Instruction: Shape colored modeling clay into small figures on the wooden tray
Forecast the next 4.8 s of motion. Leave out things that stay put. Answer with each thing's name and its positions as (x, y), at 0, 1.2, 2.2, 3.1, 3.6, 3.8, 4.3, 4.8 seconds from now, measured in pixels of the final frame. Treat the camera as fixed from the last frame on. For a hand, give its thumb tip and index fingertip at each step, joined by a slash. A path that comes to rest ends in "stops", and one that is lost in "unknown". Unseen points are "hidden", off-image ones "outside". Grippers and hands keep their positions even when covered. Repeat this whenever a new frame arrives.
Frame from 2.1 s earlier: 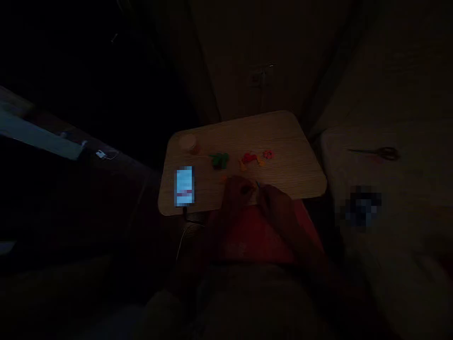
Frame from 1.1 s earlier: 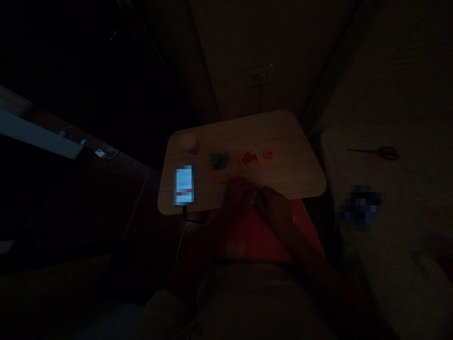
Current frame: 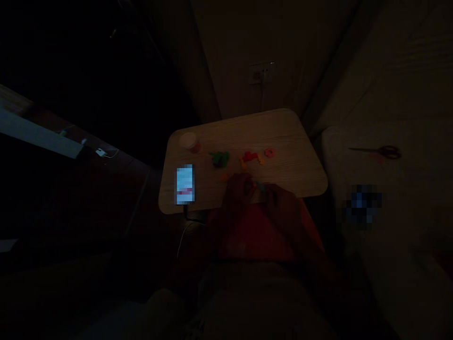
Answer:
teal clay sculpting tool: (260, 188) hidden hidden (262, 186) (268, 176) (263, 185) stops
left hand: (254, 186)/(253, 178) (255, 187)/(256, 188) (253, 190)/(257, 188) (258, 188)/(257, 185) (256, 185)/(258, 182) (257, 187)/(258, 186) stops
right hand: (267, 190)/(263, 188) (262, 197)/(257, 194) (260, 201)/(258, 193) (267, 182)/(269, 187) (276, 180)/(274, 178) (270, 191)/(268, 192) (262, 196)/(260, 201) (267, 192)/(267, 196)

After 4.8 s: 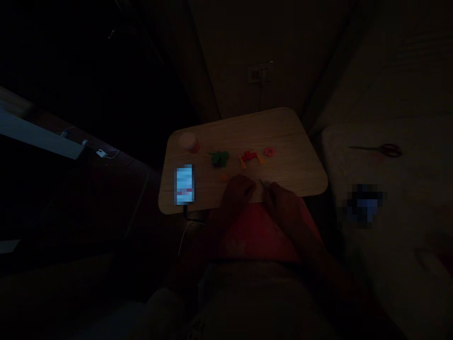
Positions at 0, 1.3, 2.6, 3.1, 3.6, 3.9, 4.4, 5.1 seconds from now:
teal clay sculpting tool: (264, 185) (266, 179) (261, 175) stops
red and orange clay figure: (249, 156) (249, 156) (251, 157) (257, 161) stops
orange clay strip: hidden (254, 187) (278, 173) (269, 165) (270, 171) (270, 173) (269, 174) (269, 170)
left hand: (255, 187)/(256, 187) (259, 188)/(258, 185) (250, 158)/(247, 152) (259, 168)/(256, 156) (266, 170)/(260, 156) (266, 166)/(258, 155) (268, 165)/(255, 156) (270, 165)/(254, 161)
right hand: (266, 192)/(266, 195) (266, 179)/(263, 179) (276, 176)/(276, 172) (270, 156)/(272, 154) (269, 165)/(271, 158) (269, 165)/(272, 160) (270, 169)/(275, 165) (267, 169)/(269, 164)

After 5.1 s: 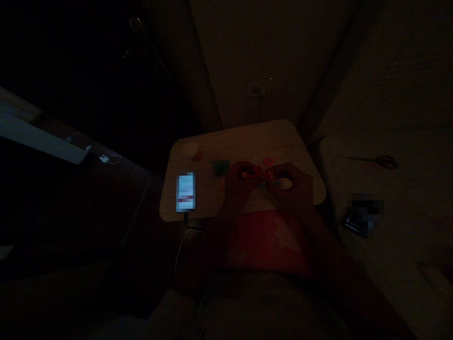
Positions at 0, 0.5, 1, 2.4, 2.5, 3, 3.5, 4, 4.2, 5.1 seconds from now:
red and orange clay figure: (258, 173) (257, 172) (258, 174) (251, 164) (251, 164) (250, 165) (252, 165) (251, 164) (253, 163) (257, 167)
orange clay strip: (270, 179) (269, 179) (269, 181) hidden hidden hidden hidden hidden hidden (261, 169)
left hand: (270, 175)/(255, 170) (266, 175)/(252, 171) (267, 176)/(252, 171) (247, 165)/(248, 161) (246, 170)/(247, 164) (244, 171)/(245, 171) (246, 171)/(246, 172) (243, 169)/(246, 169) (253, 166)/(255, 166) (262, 165)/(261, 164)
right hand: (268, 178)/(269, 173) (272, 176)/(273, 166) (269, 177)/(270, 171) (261, 169)/(262, 167) (262, 168)/(262, 167) (262, 169)/(264, 167) (267, 166)/(267, 166) (262, 169)/(266, 167) stops

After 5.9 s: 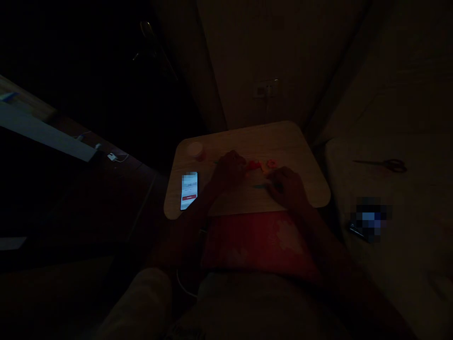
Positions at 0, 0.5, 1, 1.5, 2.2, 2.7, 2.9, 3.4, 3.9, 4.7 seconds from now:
orange clay lump: hidden (229, 187) (252, 188) (252, 193) (252, 189) (255, 192) (255, 194) (237, 185) stops
left hand: (244, 167)/(244, 164) (229, 188)/(231, 186) (260, 189)/(252, 184) (258, 188)/(256, 196) (258, 189)/(254, 198) (256, 188)/(251, 198) (257, 187)/(254, 196) (235, 181)/(232, 191) (237, 185)/(242, 183) (229, 182)/(231, 180)
right hand: (267, 183)/(267, 178) (251, 194)/(247, 188) (256, 193)/(249, 186) (253, 196)/(254, 191) (253, 193)/(251, 195) (252, 194)/(256, 203) (257, 190)/(262, 203) (263, 185)/(257, 187) (262, 183)/(257, 180) (266, 182)/(262, 187)

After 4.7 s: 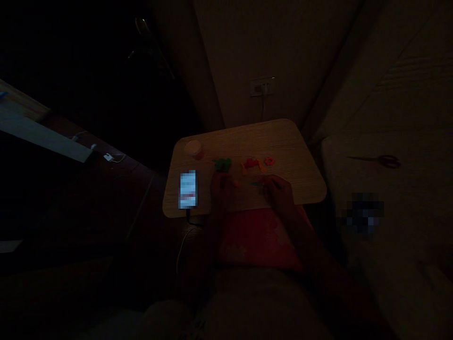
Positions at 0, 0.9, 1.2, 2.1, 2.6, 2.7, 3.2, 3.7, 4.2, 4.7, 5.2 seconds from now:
orange clay lump: (234, 183) (235, 185) (235, 184) (235, 185) (254, 186) (254, 186) (254, 187) (254, 187) (252, 187) (252, 189) hidden
left hand: (227, 180)/(229, 178) (236, 181)/(238, 182) (236, 181)/(237, 180) (236, 180)/(237, 179) (256, 188)/(257, 184) (255, 188)/(257, 184) (253, 188)/(255, 188) (255, 188)/(255, 187) (253, 187)/(253, 192) (256, 190)/(255, 195) (242, 180)/(243, 190)
right hand: (263, 179)/(260, 184) (258, 183)/(262, 181) (258, 182)/(256, 178) (263, 180)/(256, 182) (255, 185)/(256, 189) (254, 187)/(255, 188) (253, 188)/(255, 189) (255, 187)/(256, 189) (252, 190)/(252, 185) (254, 189)/(253, 189) (265, 178)/(265, 184)

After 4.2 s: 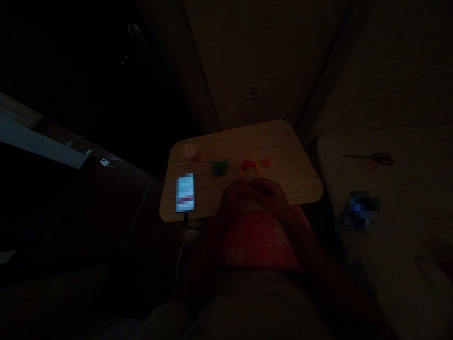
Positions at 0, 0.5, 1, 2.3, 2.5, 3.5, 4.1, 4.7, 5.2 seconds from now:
orange clay lump: (250, 189) (250, 190) hidden (236, 187) (238, 187) (254, 190) hidden hidden hidden
left hand: (251, 189)/(251, 194) (253, 192)/(253, 196) (239, 183)/(240, 192) (237, 185)/(237, 181) (248, 191)/(247, 183) (256, 191)/(253, 188) (253, 189)/(253, 190) (248, 186)/(242, 199) (254, 187)/(250, 199)
right hand: (250, 192)/(249, 187) (252, 190)/(251, 191) (262, 180)/(263, 185) (258, 185)/(256, 191) (257, 186)/(256, 194) (256, 186)/(256, 192) (254, 188)/(254, 192) (256, 185)/(255, 188) (248, 199)/(250, 191)

